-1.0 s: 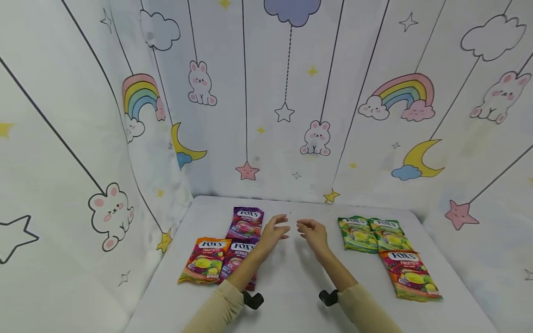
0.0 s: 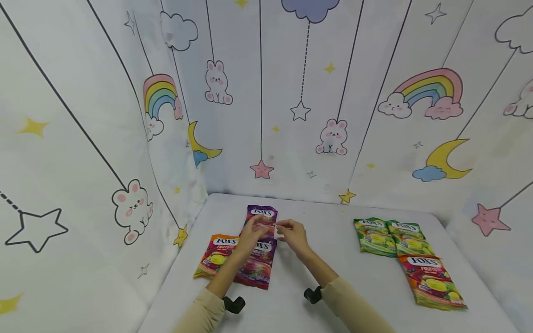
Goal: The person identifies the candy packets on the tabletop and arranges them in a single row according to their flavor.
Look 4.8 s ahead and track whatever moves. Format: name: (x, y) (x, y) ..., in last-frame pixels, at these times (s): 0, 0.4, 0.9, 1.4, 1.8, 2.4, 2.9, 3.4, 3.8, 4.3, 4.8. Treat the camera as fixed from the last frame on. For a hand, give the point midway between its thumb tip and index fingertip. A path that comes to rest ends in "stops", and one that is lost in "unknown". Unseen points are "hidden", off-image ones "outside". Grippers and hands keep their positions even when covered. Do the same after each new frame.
left hand: (268, 222) (251, 225) (226, 233) (208, 245) (204, 252) (204, 255) (204, 255) (203, 255) (202, 254) (202, 249) (209, 246)
right hand: (279, 226) (265, 229) (246, 242) (240, 253) (236, 261) (232, 264) (231, 266) (229, 265) (229, 264) (230, 259) (238, 255)

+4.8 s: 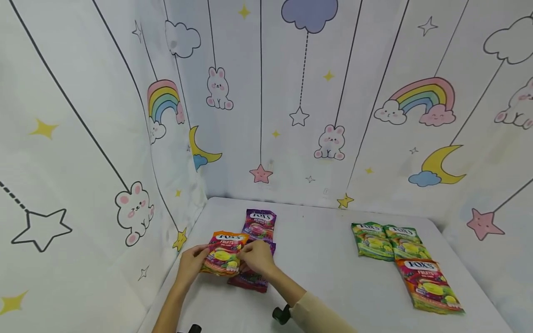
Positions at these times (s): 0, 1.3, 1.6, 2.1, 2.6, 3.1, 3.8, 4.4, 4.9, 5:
orange Fox's Fruits candy packet: (225, 253) (240, 249) (244, 249) (252, 248) (258, 247) (265, 246) (273, 245) (282, 247) (289, 248) (291, 248)
left hand: (209, 248) (226, 245) (229, 245) (238, 244) (244, 244) (251, 243) (259, 243) (267, 244) (275, 245) (277, 245)
right hand: (237, 257) (255, 252) (259, 251) (267, 249) (274, 248) (281, 248) (290, 249) (298, 249) (307, 250) (308, 250)

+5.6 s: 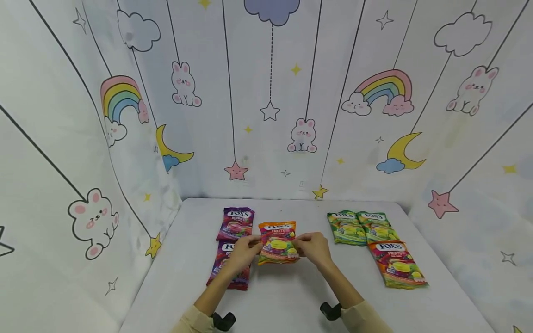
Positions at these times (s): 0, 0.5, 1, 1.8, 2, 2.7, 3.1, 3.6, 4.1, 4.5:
orange Fox's Fruits candy packet: (278, 242) (286, 244) (294, 245) (312, 248) (316, 249) (331, 253) (340, 255) (350, 258) (356, 259) (357, 260)
left hand: (264, 241) (272, 242) (281, 244) (298, 248) (301, 248) (317, 253) (326, 257) (338, 261) (344, 263) (345, 263)
right hand: (295, 243) (303, 244) (312, 245) (329, 249) (333, 249) (349, 253) (359, 255) (371, 258) (377, 260) (379, 261)

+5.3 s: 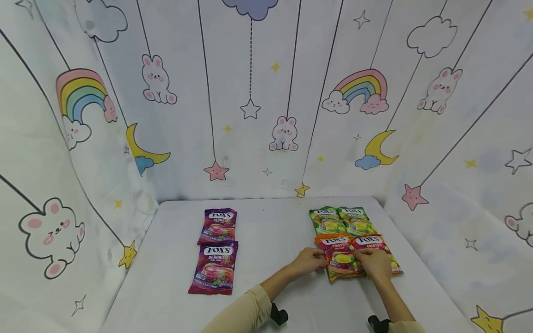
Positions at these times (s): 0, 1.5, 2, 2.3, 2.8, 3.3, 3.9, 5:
purple Fox's Berries candy packet: (215, 267) (215, 267) (215, 267) (215, 267) (215, 267) (217, 271) (222, 271) (239, 269)
left hand: (328, 260) (297, 242) (266, 237) (240, 242) (197, 270) (200, 275) (206, 277) (222, 276)
right hand: (360, 256) (303, 238) (261, 256) (246, 261) (235, 271) (234, 274) (238, 270) (253, 267)

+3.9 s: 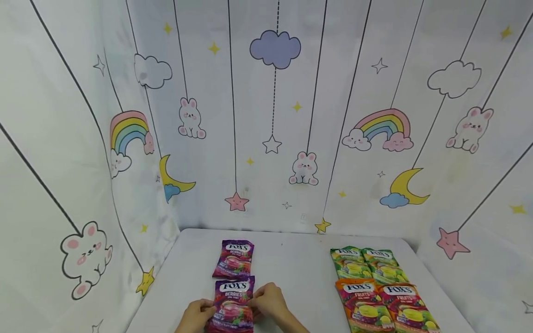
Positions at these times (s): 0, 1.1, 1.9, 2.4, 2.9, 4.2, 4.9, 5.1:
purple Fox's Berries candy packet: (232, 305) (250, 306) (262, 305) (268, 302) (272, 298) (286, 284) (292, 277) (294, 276)
left hand: (217, 311) (233, 312) (246, 310) (251, 306) (256, 302) (271, 288) (279, 281) (281, 279)
right hand: (250, 307) (267, 305) (279, 304) (284, 301) (288, 297) (301, 283) (308, 276) (310, 275)

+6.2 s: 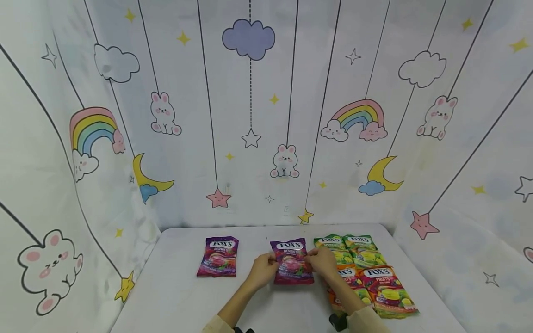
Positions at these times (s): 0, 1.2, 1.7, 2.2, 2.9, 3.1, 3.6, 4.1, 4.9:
left hand: (280, 265) (287, 259) (289, 257) (287, 259) (282, 255) (278, 251) (259, 244) (226, 242) (198, 260)
right hand: (308, 259) (315, 257) (315, 258) (316, 259) (306, 251) (297, 248) (274, 246) (258, 251) (237, 261)

